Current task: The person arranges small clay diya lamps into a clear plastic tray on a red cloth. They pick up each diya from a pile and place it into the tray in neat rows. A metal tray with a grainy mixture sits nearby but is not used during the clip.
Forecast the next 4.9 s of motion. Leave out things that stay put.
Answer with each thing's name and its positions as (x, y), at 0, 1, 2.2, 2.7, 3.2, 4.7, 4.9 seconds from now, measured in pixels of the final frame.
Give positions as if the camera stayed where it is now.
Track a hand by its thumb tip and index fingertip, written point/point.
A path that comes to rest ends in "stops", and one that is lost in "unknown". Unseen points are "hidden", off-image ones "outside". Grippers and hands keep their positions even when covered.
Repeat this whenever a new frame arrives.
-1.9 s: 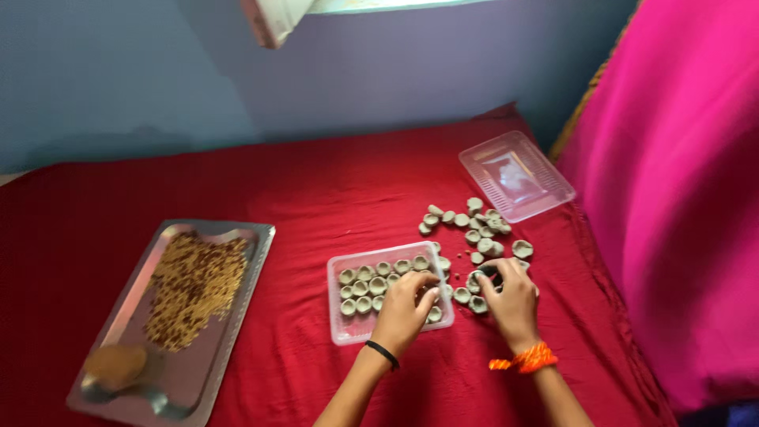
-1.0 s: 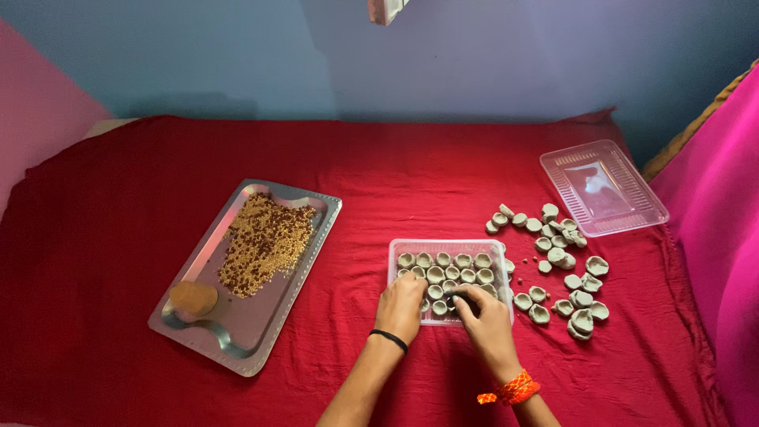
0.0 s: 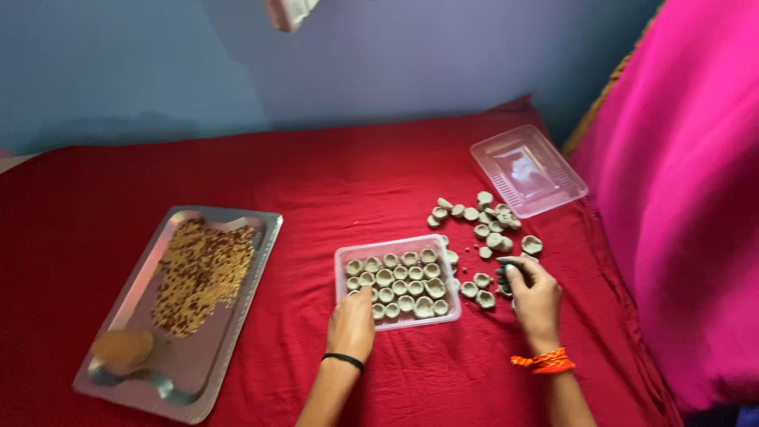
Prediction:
small grey clay diya: (493, 241) (494, 232) (453, 272) (375, 313) (361, 319) stops
left hand: (361, 304)/(364, 301) (499, 254)/(503, 240) (445, 264)/(453, 262) (349, 276)/(348, 266) (340, 284)/(340, 275) (398, 316)/(409, 307) (388, 313)/(404, 302)
right hand: (510, 267)/(507, 258) (508, 248)/(511, 228) (463, 286)/(460, 268) (379, 322)/(374, 309) (383, 311)/(373, 304) (521, 286)/(517, 274) (523, 287)/(518, 276)

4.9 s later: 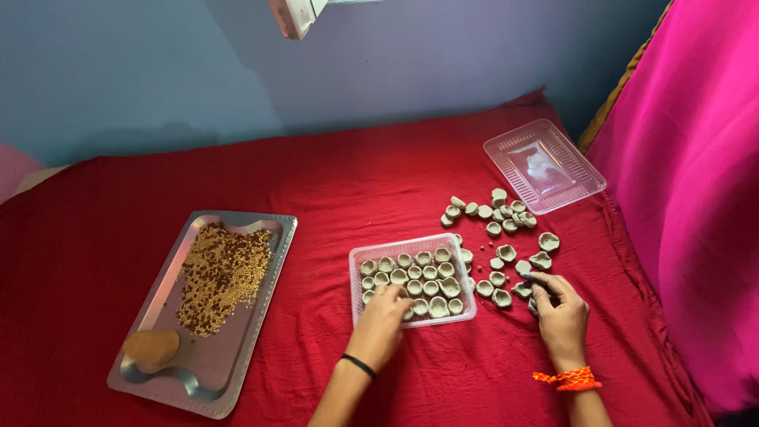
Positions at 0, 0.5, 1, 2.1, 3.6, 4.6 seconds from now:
small grey clay diya: (505, 253) (505, 253) (505, 253) (489, 233) hidden (367, 271)
left hand: (397, 313)/(413, 302) (387, 320)/(403, 311) (442, 296)/(456, 293) (414, 292)/(427, 283) (367, 262)/(368, 257) (348, 267)/(349, 256)
right hand: (534, 284)/(529, 273) (542, 283)/(538, 270) (518, 265)/(515, 247) (484, 242)/(484, 228) (523, 253)/(521, 244) (374, 261)/(382, 259)

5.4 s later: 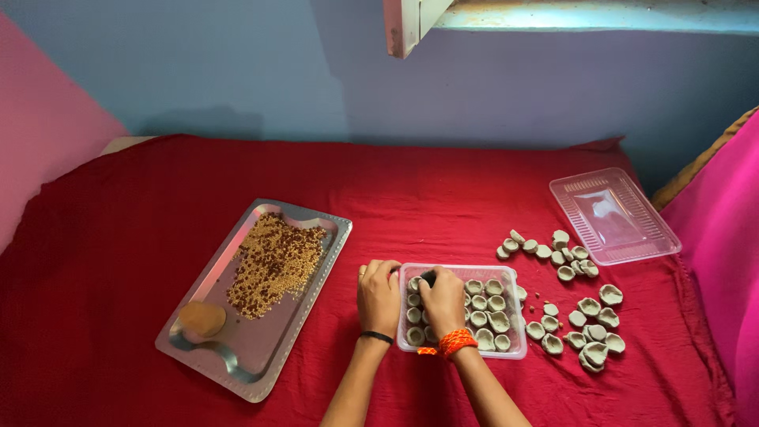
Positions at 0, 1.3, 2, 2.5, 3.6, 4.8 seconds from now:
left hand: (394, 273)/(397, 265) (413, 290)/(408, 277) (415, 284)/(412, 280) (419, 287)/(416, 282) (413, 287)/(416, 289) (549, 243)/(547, 240)
right hand: (423, 279)/(430, 277) (426, 282)/(428, 276) (428, 281)/(429, 277) (428, 279)/(429, 275) (450, 288)/(449, 280) (574, 264)/(573, 253)

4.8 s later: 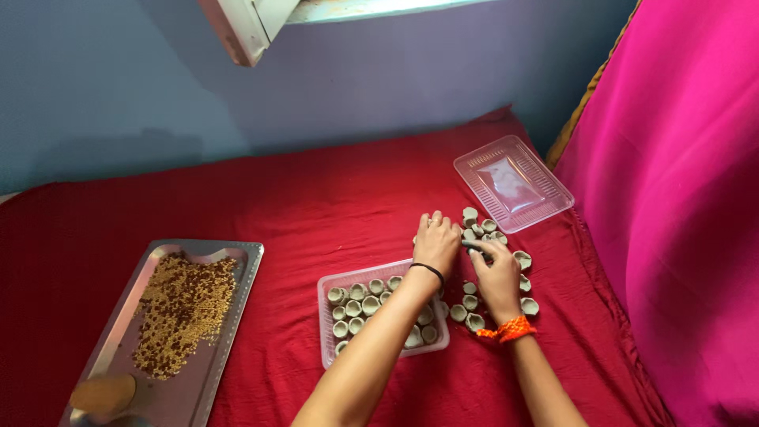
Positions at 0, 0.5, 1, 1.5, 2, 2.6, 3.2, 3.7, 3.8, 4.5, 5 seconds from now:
small grey clay diya: hidden (453, 231) (355, 299) stops
small grey clay diya: (423, 231) (423, 231) (423, 231) (423, 231) (423, 231) (423, 231) (446, 236) (433, 283) (419, 293) (372, 294) (371, 296)
left hand: (452, 235)/(450, 231) (454, 232)/(452, 221) (349, 311)/(344, 299) (303, 304)/(302, 290) (300, 307)/(299, 294) (318, 294)/(321, 280) (349, 276)/(353, 266) (431, 299)/(425, 274) (417, 306)/(412, 284) (368, 308)/(366, 297) (345, 303)/(350, 294)
right hand: (473, 253)/(472, 242) (477, 282)/(472, 269) (370, 311)/(363, 292) (348, 307)/(350, 297) (360, 306)/(350, 298) (396, 267)/(393, 256) (450, 236)/(454, 231) (446, 287)/(439, 281) (432, 298)/(430, 286) (385, 287)/(387, 280) (378, 288)/(386, 287)

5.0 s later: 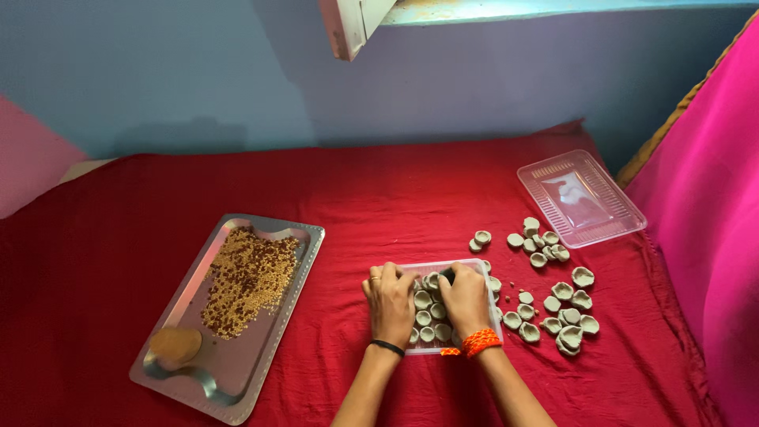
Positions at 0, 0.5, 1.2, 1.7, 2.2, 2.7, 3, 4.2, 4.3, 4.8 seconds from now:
small grey clay diya: (483, 237) (483, 237) (485, 235) (457, 263) (446, 280) stops
small grey clay diya: (515, 240) (515, 240) (515, 240) (515, 240) (515, 240) (515, 240) (515, 240) (513, 233) (513, 232) (495, 244)
left hand: (411, 284)/(417, 275) (407, 279)/(410, 271) (488, 239)/(483, 230) (459, 270)/(460, 255) (397, 269)/(399, 256) (398, 270)/(401, 258) (395, 270)/(399, 259) (511, 243)/(518, 235) (512, 243)/(517, 237) (487, 238)/(494, 232)
right hand: (441, 274)/(448, 274) (437, 274)/(445, 272) (538, 255)/(538, 247) (480, 265)/(480, 254) (451, 276)/(454, 269) (447, 272)/(450, 270) (448, 274)/(452, 269) (541, 261)/(551, 251) (538, 261)/(548, 253) (506, 254)/(512, 237)

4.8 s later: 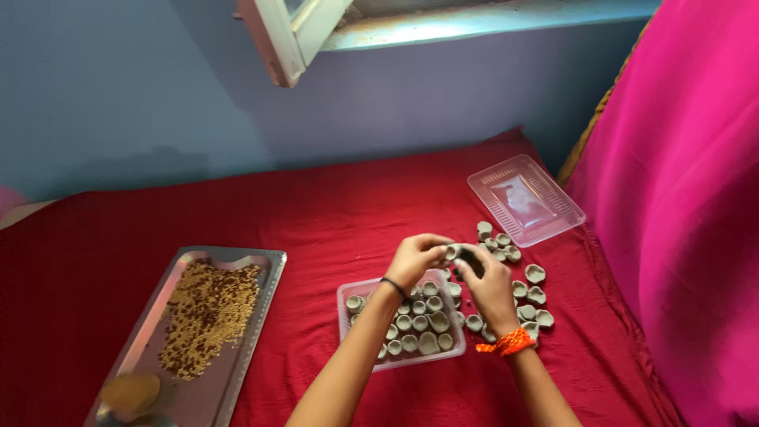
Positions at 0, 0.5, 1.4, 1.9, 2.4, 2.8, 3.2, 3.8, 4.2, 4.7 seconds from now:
small grey clay diya: (451, 253) (426, 280) (426, 288) (423, 293) (423, 293) (423, 293) (423, 293) (423, 293) (423, 293) hidden
small grey clay diya: (488, 262) (488, 262) (488, 262) (480, 267) (468, 269) (365, 317) (353, 319) (361, 320) (354, 323) (365, 317)
left hand: (443, 248)/(449, 241) (418, 275)/(419, 269) (388, 274)/(388, 264) (368, 276)/(369, 266) (329, 309)/(335, 300) (355, 312)/(361, 306) (344, 316)/(343, 304) (321, 309)/(323, 300) (324, 311)/(325, 302) (439, 286)/(444, 282)
right hand: (460, 262)/(464, 245) (424, 293)/(426, 271) (427, 300)/(429, 277) (476, 277)/(481, 261) (470, 273)/(472, 268) (362, 327)/(365, 317) (354, 331)/(357, 311) (354, 331)/(357, 313) (353, 335)/(354, 314) (489, 303)/(484, 290)

